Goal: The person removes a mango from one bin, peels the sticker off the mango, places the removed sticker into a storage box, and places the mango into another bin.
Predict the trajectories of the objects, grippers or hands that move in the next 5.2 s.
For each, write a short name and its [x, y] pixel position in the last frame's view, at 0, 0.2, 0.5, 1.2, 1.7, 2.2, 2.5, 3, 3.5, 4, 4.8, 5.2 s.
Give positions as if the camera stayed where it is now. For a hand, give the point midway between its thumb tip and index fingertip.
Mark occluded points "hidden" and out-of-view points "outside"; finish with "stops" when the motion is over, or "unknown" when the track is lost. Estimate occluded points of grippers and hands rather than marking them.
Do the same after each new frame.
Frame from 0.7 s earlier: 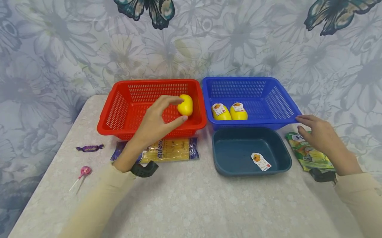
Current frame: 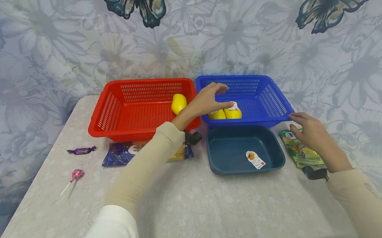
yellow mango: [233, 112] [233, 112] [233, 112] [235, 112] [236, 107] [237, 102] [235, 105] [221, 115] [206, 127] [195, 144] [186, 166] [185, 172]
white fruit sticker: [233, 106] [233, 106] [233, 106] [234, 106] [236, 99] [237, 93] [235, 95] [220, 106] [204, 118] [192, 137] [184, 160] [184, 166]
left hand: [225, 97] [231, 98] [233, 102] [228, 106] [231, 103] [231, 99] [229, 102] [215, 112] [199, 125] [188, 143] [179, 165] [179, 172]

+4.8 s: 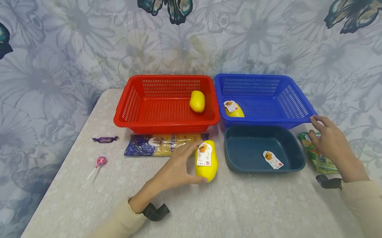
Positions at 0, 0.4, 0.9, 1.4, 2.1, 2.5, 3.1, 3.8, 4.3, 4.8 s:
yellow mango: [207, 161] [205, 167] stops
white fruit sticker: [204, 155] [203, 161] [202, 162] [203, 162] [202, 161] [202, 161] [200, 159] [200, 152] [208, 139] [239, 136]
right hand: [306, 124] [307, 124] [301, 123] [259, 135] [214, 157] [201, 170] [194, 169] [198, 155] [208, 140] [239, 135]

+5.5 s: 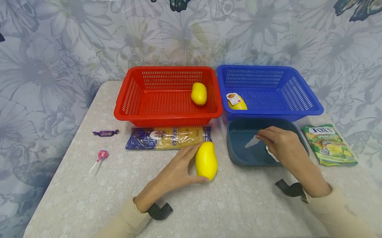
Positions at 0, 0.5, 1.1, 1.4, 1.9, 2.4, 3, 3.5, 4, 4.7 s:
yellow mango: hidden hidden [206, 161] [206, 162] [205, 163] [205, 161] [193, 133] [181, 102] [179, 82] [182, 80]
white fruit sticker: [252, 141] [242, 153] stops
right hand: [252, 137] [252, 138] [246, 124] [234, 119] [218, 116] [212, 118] stops

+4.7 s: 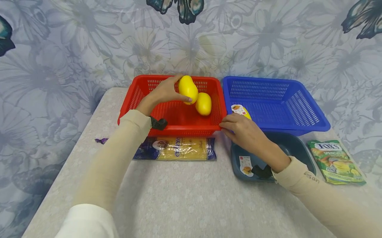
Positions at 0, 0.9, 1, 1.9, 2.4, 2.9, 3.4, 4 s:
yellow mango: [188, 90] [188, 105] stops
left hand: [183, 87] [182, 102] [182, 102] [181, 101] [178, 89] [166, 93] [146, 106] [128, 117]

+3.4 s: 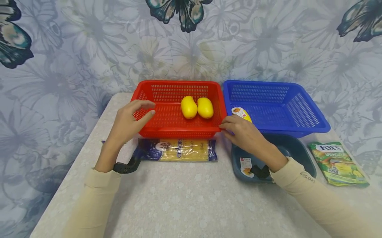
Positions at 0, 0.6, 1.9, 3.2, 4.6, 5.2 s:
left hand: [149, 109] [133, 119] [125, 128] stops
right hand: [216, 131] [215, 131] [216, 132] [254, 128] [301, 129] [315, 130]

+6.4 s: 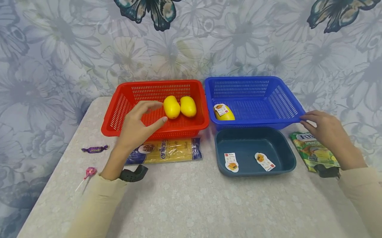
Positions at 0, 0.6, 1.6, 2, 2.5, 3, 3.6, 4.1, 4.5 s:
yellow mango: [224, 114] [224, 114] [224, 114] [225, 114] [226, 113] [229, 106] [227, 107] [218, 117] [211, 128]
left hand: [160, 113] [199, 99] [226, 104] [222, 111] [221, 111] [225, 104] [224, 104] [216, 115] [207, 127]

